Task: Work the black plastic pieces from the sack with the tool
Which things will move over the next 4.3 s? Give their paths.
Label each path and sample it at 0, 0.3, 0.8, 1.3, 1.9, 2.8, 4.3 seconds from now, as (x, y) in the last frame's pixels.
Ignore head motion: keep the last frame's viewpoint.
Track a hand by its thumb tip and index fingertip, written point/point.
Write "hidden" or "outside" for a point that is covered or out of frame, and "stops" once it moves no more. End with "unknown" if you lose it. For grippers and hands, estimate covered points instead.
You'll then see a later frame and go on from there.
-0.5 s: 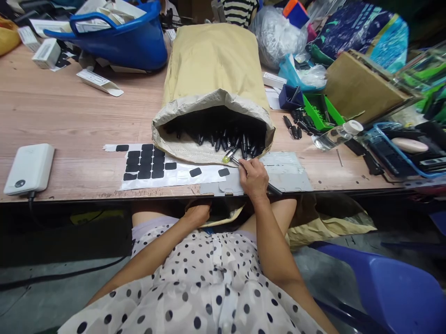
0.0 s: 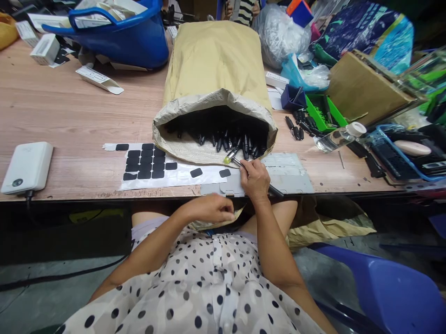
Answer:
small hammer with yellow-green head: (251, 174) (250, 174) (251, 174) (251, 174) (242, 187) (251, 177) (249, 176)
black plastic piece: hidden hidden (213, 154) (215, 174) (214, 174) (216, 174) hidden
left hand: (230, 212)/(229, 214) (205, 131)/(198, 133) (211, 157)/(208, 157) (212, 178)/(213, 176) (213, 177)/(215, 175) (212, 178)/(214, 176) (219, 152)/(220, 155)
right hand: (242, 167)/(238, 161) (242, 167)/(238, 162) (242, 167)/(238, 162) (242, 166)/(239, 161) (233, 184)/(224, 174) (244, 170)/(237, 163) (239, 170)/(236, 165)

